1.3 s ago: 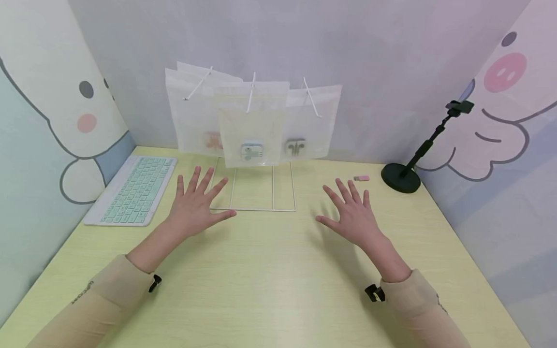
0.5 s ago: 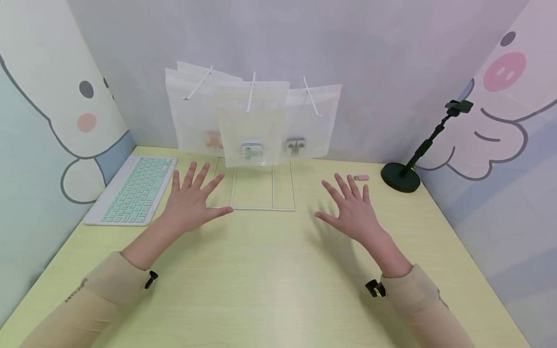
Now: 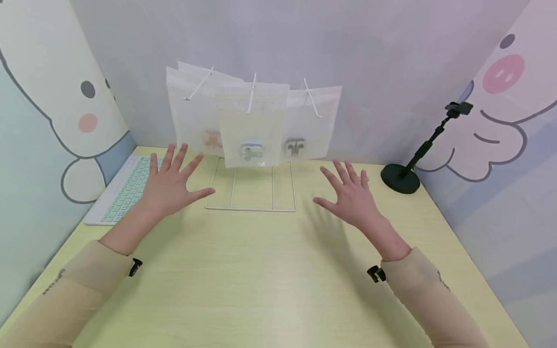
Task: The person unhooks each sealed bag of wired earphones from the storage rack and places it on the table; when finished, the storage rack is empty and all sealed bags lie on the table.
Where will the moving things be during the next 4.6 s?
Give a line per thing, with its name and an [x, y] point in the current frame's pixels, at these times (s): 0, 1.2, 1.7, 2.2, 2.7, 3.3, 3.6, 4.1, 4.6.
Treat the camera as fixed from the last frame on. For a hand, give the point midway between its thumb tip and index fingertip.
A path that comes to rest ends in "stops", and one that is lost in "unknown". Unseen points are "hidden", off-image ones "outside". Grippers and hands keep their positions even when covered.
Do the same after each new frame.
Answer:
translucent bag with pink earphones: [198, 112] [198, 112] [196, 114] [195, 118] [194, 120] [195, 123] [194, 123] [186, 126] [175, 127]
left hand: [204, 173] [169, 118] [172, 122] [172, 131] [167, 137] [166, 133] [172, 137] [154, 130] [137, 134]
right hand: [320, 186] [294, 199] stops

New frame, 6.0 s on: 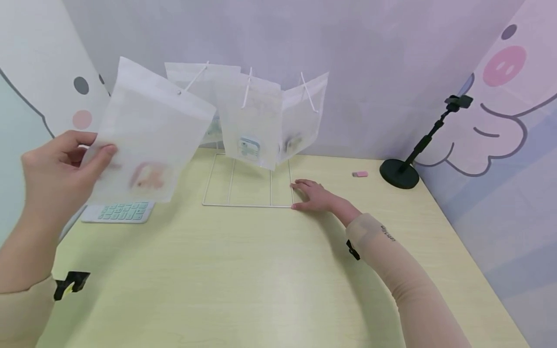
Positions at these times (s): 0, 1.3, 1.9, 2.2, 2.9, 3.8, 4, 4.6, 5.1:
translucent bag with pink earphones: [151, 135] [172, 218] [166, 243] [166, 249] [166, 258] stops
left hand: [102, 148] [141, 215] [143, 222] [145, 235] [148, 253] [155, 199] [158, 173] [163, 110] [173, 101]

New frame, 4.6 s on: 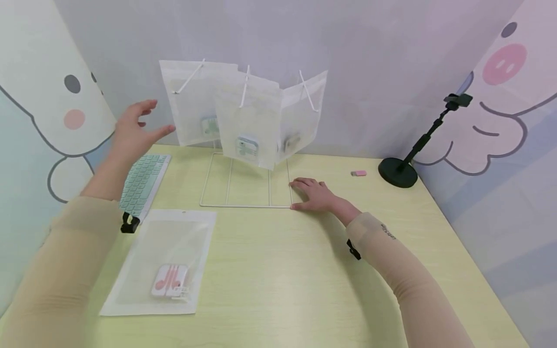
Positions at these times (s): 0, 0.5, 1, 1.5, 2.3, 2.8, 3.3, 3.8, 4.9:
translucent bag with mint green earphones: [197, 102] [197, 102] [196, 103] [195, 103] [190, 105] [186, 109] [181, 117] [176, 123] [158, 140]
left hand: [158, 109] [169, 99] [178, 112] [174, 114] [170, 113] [162, 119] [155, 128] [146, 139] [122, 159]

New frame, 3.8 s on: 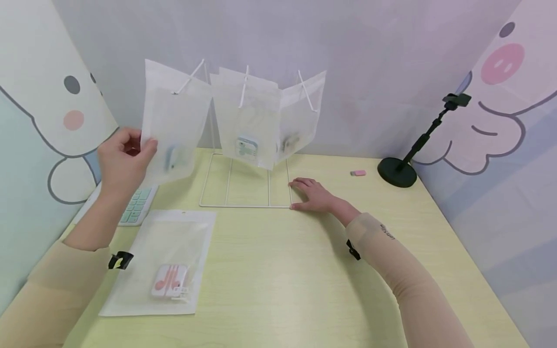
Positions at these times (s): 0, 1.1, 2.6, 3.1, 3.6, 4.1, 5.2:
translucent bag with mint green earphones: [175, 124] [158, 140] [148, 145] [157, 158] [159, 184] [177, 220] [217, 249]
left hand: [146, 139] [121, 159] [106, 152] [115, 166] [121, 190] [149, 217] [193, 238]

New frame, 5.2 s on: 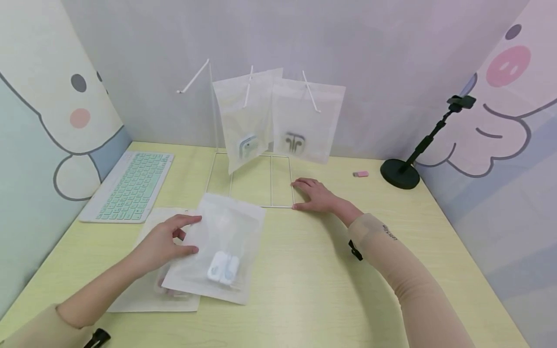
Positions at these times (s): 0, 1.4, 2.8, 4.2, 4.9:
translucent bag with mint green earphones: [219, 248] [245, 259] stops
left hand: [196, 237] [215, 254] [203, 192] [204, 192] unknown

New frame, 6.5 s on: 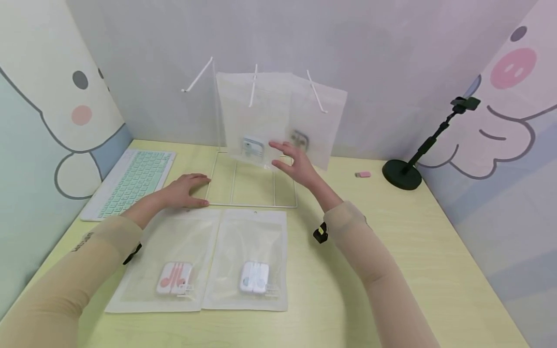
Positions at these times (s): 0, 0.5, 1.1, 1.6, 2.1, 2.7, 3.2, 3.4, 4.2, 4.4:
translucent bag with blue earphones: [255, 121] [261, 123] [273, 124] [276, 125] [280, 127] [286, 129] [290, 130] [291, 132] [300, 133] [313, 136]
right hand: [270, 152] [284, 153] [298, 148] [311, 148] [325, 149] [340, 147] [349, 144] [351, 145] [365, 146] [376, 148]

